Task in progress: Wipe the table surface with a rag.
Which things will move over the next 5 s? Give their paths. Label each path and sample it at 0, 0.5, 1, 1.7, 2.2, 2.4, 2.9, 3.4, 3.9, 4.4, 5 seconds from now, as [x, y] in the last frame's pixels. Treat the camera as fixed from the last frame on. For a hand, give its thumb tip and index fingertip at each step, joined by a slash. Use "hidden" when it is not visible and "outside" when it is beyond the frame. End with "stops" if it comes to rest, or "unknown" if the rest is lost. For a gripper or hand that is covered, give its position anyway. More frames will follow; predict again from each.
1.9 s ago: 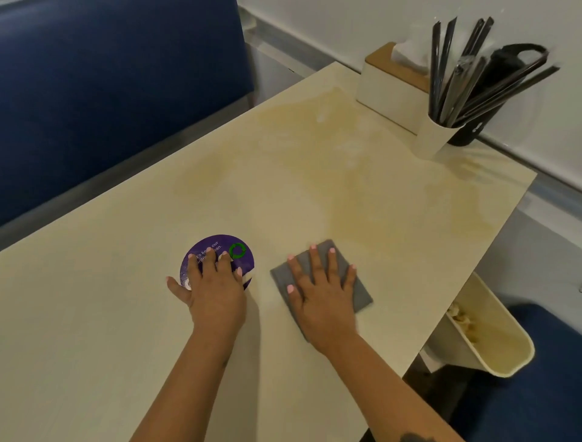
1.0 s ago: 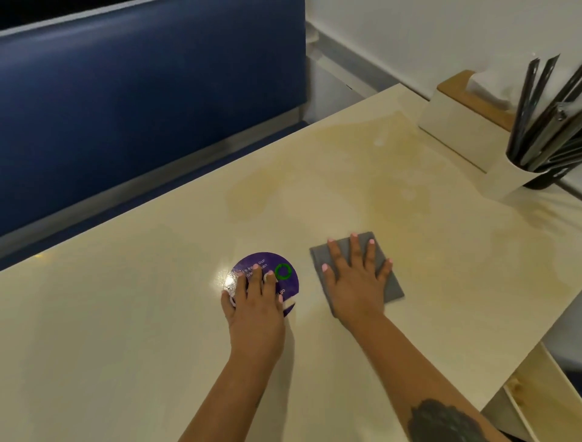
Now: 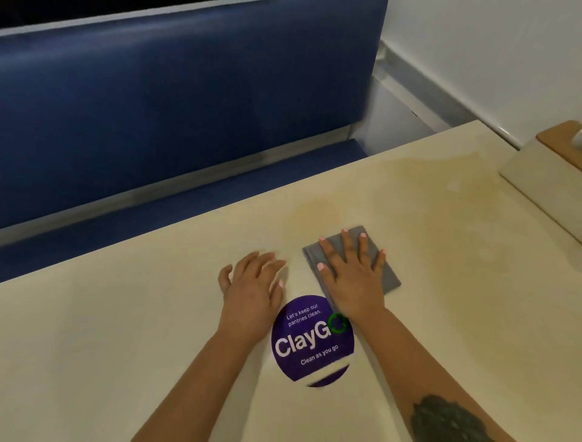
gray folded rag: [351, 269] [328, 249] [307, 232] [295, 248] [285, 235] [294, 210] [311, 212] [327, 207] [343, 197] [351, 194] [361, 189]
left hand: [279, 278]/[282, 262] [252, 213]/[240, 195] [243, 210]/[239, 193] [231, 211]/[237, 193] [223, 215]/[230, 194] [230, 214]/[238, 196] [241, 213]/[238, 195] [264, 205]/[255, 187] [280, 200]/[269, 181] [303, 195]/[297, 174] [318, 191]/[303, 170]
right hand: [322, 262]/[324, 233] [299, 245]/[300, 218] [280, 230]/[280, 206] [267, 253]/[262, 226] [259, 240]/[254, 215] [267, 208]/[269, 185] [284, 210]/[286, 186] [301, 207]/[300, 184] [318, 196]/[316, 173] [325, 194]/[325, 171] [336, 192]/[333, 169]

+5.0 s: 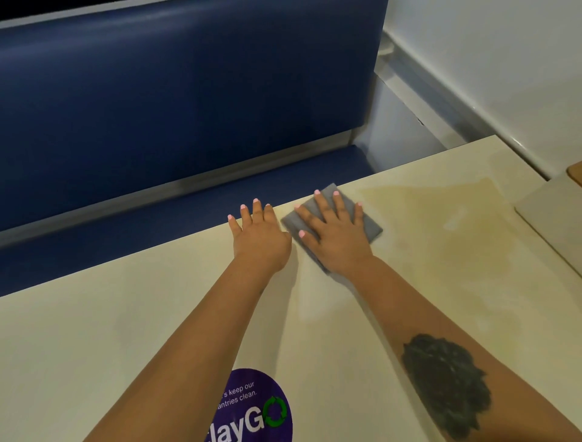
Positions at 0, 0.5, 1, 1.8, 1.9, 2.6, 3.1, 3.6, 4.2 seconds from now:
gray folded rag: [332, 226] [335, 228] [347, 231] [379, 209] [368, 215] [393, 222] [409, 217] [420, 209] [432, 197]
left hand: [280, 226]/[266, 199] [290, 224]/[273, 196] [290, 222]/[274, 196] [297, 218]/[278, 194] [307, 214]/[292, 189] [316, 212]/[304, 186] [316, 213]/[303, 184] [321, 208]/[303, 187] [343, 202]/[329, 177]
right hand: [300, 228]/[300, 199] [305, 230]/[301, 202] [319, 232]/[314, 204] [348, 205]/[350, 178] [337, 213]/[338, 185] [371, 217]/[363, 192] [382, 216]/[378, 187] [393, 206]/[391, 178] [405, 190]/[405, 166]

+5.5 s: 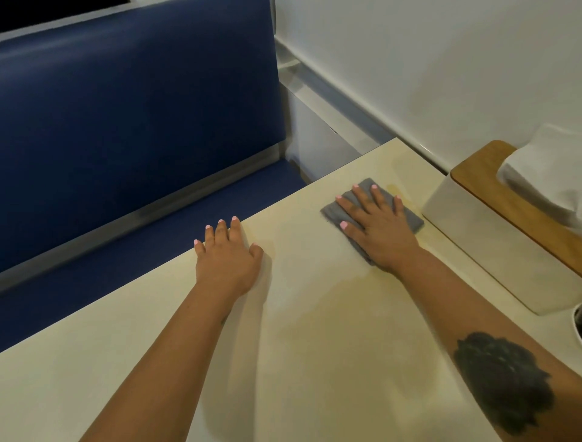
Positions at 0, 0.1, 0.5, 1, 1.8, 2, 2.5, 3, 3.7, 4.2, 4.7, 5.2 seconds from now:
gray folded rag: [372, 219] [376, 206] [377, 215] [407, 245] [420, 251] [421, 256] [412, 268] [395, 262] [383, 281] [361, 296] [358, 310] [340, 326]
left hand: [250, 239]/[231, 214] [250, 238]/[231, 213] [251, 239]/[231, 213] [251, 239]/[231, 213] [251, 240]/[232, 213] [252, 241]/[232, 213] [250, 241]/[231, 216] [246, 250]/[223, 223] [247, 285]/[222, 251] [249, 294]/[223, 256] [237, 315]/[216, 275] [238, 316]/[216, 275]
right hand: [345, 218]/[342, 190] [349, 203]/[348, 177] [351, 210]/[352, 183] [380, 234]/[385, 207] [388, 239]/[392, 219] [397, 251]/[396, 223] [381, 263]/[383, 232] [363, 260]/[363, 229] [349, 274]/[362, 238] [329, 297]/[328, 256] [326, 316]/[323, 273] [304, 335]/[303, 287]

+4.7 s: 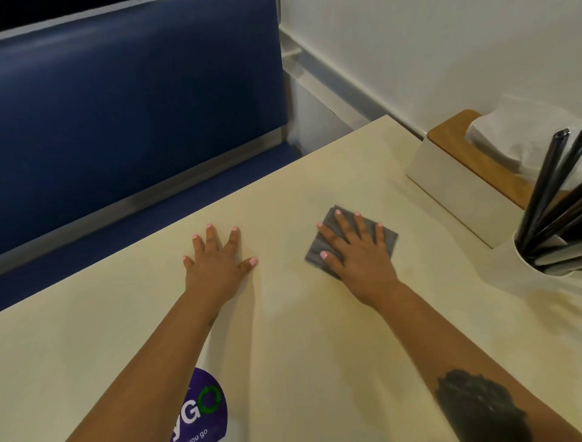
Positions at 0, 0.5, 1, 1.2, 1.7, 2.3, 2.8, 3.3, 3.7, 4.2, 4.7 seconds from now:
gray folded rag: [351, 247] [337, 258] [328, 271] [311, 258] [306, 280] [306, 333] [313, 368] [334, 396] [333, 387] [341, 409] [376, 426]
left hand: [252, 254]/[234, 224] [253, 254]/[234, 223] [233, 253]/[219, 219] [220, 269]/[210, 235] [229, 295]/[218, 259] [229, 293]/[219, 259] [230, 294]/[219, 259] [230, 293]/[219, 260] [229, 293]/[219, 261] [228, 295]/[218, 264] [256, 304]/[235, 265]
right hand: [325, 250]/[323, 221] [307, 264]/[306, 230] [298, 278]/[297, 243] [278, 256]/[285, 225] [269, 282]/[279, 246] [269, 342]/[275, 297] [275, 378]/[279, 329] [295, 404]/[301, 352] [293, 397]/[298, 343] [302, 422]/[303, 363] [338, 438]/[335, 381]

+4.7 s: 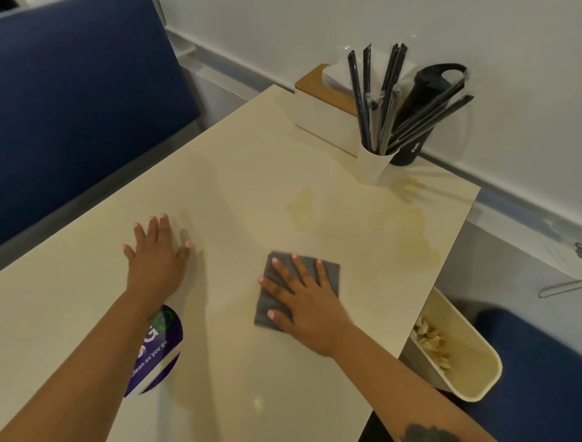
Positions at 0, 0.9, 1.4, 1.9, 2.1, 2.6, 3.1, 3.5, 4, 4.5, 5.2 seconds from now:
gray folded rag: [297, 293] [330, 274] [351, 282] [356, 282] [322, 271] [321, 251] [319, 242] [322, 229] [316, 219] [312, 209] [310, 217]
left hand: [187, 240]/[161, 215] [354, 293]/[363, 263] [378, 295]/[388, 263] [381, 294]/[382, 265] [347, 278]/[343, 247] [348, 254]/[339, 223] [347, 243]/[335, 213] [350, 225]/[337, 199] [341, 213]/[330, 188] [337, 203]/[326, 180] [337, 213]/[325, 189]
right hand: [271, 309]/[263, 276] [401, 296]/[414, 273] [426, 287]/[434, 276] stops

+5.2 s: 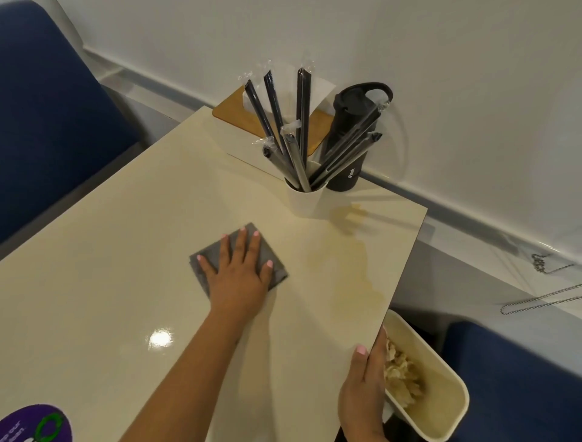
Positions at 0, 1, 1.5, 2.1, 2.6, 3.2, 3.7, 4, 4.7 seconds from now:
gray folded rag: [238, 265] [300, 308] [301, 307] [309, 313] [309, 309] [364, 281] [365, 267] [366, 266] [377, 232]
left hand: [268, 258]/[255, 229] [336, 297]/[321, 263] [232, 279]/[245, 248] [243, 275]/[246, 250] [240, 274]/[241, 251] [236, 255]/[236, 233] [240, 255]/[237, 234] [239, 254]/[236, 233] [235, 255]/[238, 234]
right hand: [363, 343]/[378, 318] [367, 340]/[387, 322] [267, 299]/[284, 275] [274, 320]/[279, 284] [274, 322]/[286, 283] [332, 287]/[338, 248] [328, 272]/[347, 232] [328, 252]/[359, 234] [349, 223]/[356, 200]

